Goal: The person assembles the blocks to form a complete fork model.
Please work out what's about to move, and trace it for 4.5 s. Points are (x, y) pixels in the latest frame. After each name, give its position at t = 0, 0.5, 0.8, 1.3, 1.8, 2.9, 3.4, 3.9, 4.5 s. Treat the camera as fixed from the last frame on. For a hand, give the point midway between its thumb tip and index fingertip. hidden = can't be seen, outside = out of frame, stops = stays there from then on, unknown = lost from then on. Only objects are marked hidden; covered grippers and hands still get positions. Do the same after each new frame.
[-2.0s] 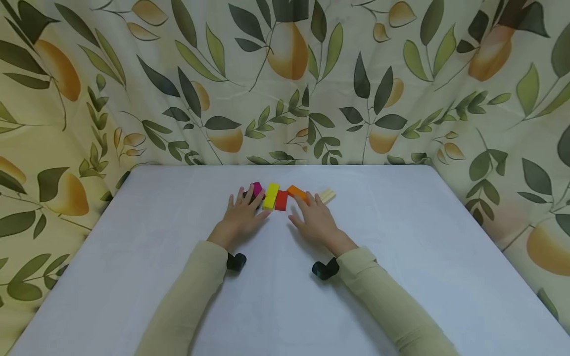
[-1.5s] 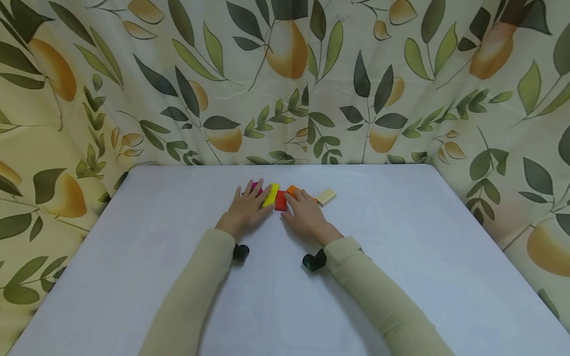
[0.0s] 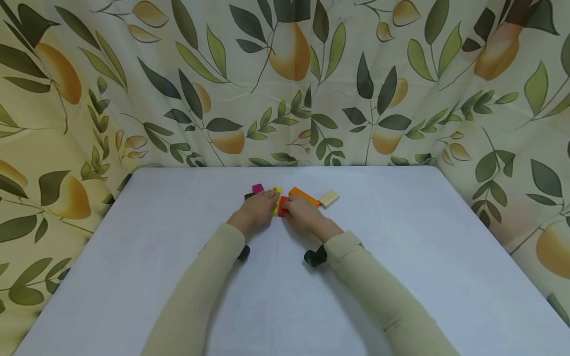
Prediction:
yellow block: (276, 201) (278, 202) (278, 204) (279, 206) (280, 209) (281, 216) (282, 219) (284, 221) (283, 223)
red block: (283, 206) (285, 209) (286, 212) (288, 217) (290, 222) (291, 234) (291, 239) (292, 242) (293, 250)
left hand: (289, 200) (289, 200) (290, 202) (291, 206) (293, 210) (296, 216) (296, 219) (297, 222) (297, 225)
right hand: (294, 213) (296, 217) (296, 220) (298, 225) (299, 230) (301, 243) (302, 248) (302, 251) (303, 261)

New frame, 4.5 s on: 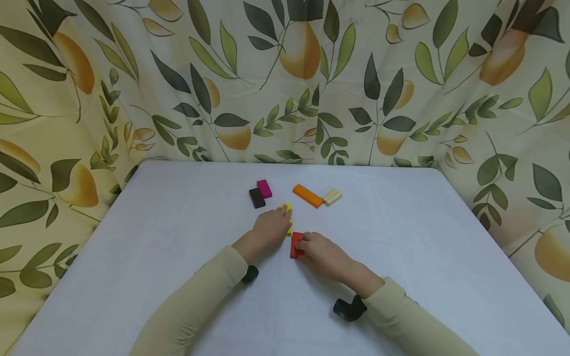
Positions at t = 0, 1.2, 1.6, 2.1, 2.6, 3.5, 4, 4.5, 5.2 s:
red block: (297, 245) (287, 250) stops
right hand: (307, 256) (298, 260) (296, 258) (295, 257) (294, 250) (304, 219) (308, 207) (317, 201) (319, 201)

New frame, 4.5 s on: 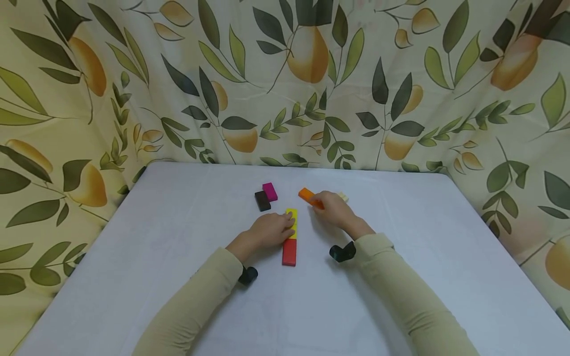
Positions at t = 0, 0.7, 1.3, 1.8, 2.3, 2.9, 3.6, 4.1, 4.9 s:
long orange block: (313, 199) (311, 199) (307, 200) (301, 201) (297, 202) (295, 202) (292, 203) stops
right hand: (323, 205) (324, 204) (321, 205) (316, 205) (313, 204) (310, 204) stops

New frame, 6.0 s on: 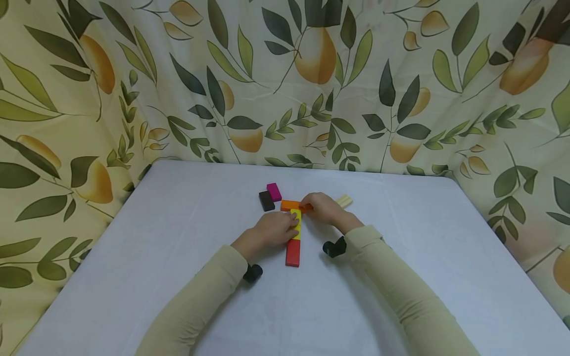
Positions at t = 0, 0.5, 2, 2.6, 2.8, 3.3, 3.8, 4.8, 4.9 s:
cream block: (344, 202) (344, 202) (340, 204) (338, 202) (336, 201) (329, 200) (326, 199) (321, 198) (321, 199)
right hand: (312, 209) (316, 208) (349, 208) (346, 207) (345, 206) (338, 204) (335, 204) (330, 204) (330, 204)

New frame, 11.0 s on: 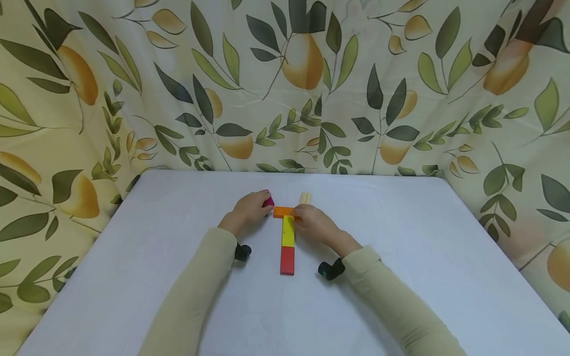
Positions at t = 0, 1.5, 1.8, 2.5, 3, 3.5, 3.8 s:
magenta block: (267, 199) (270, 197) (271, 197) (275, 196) (276, 196) (279, 197) (282, 197)

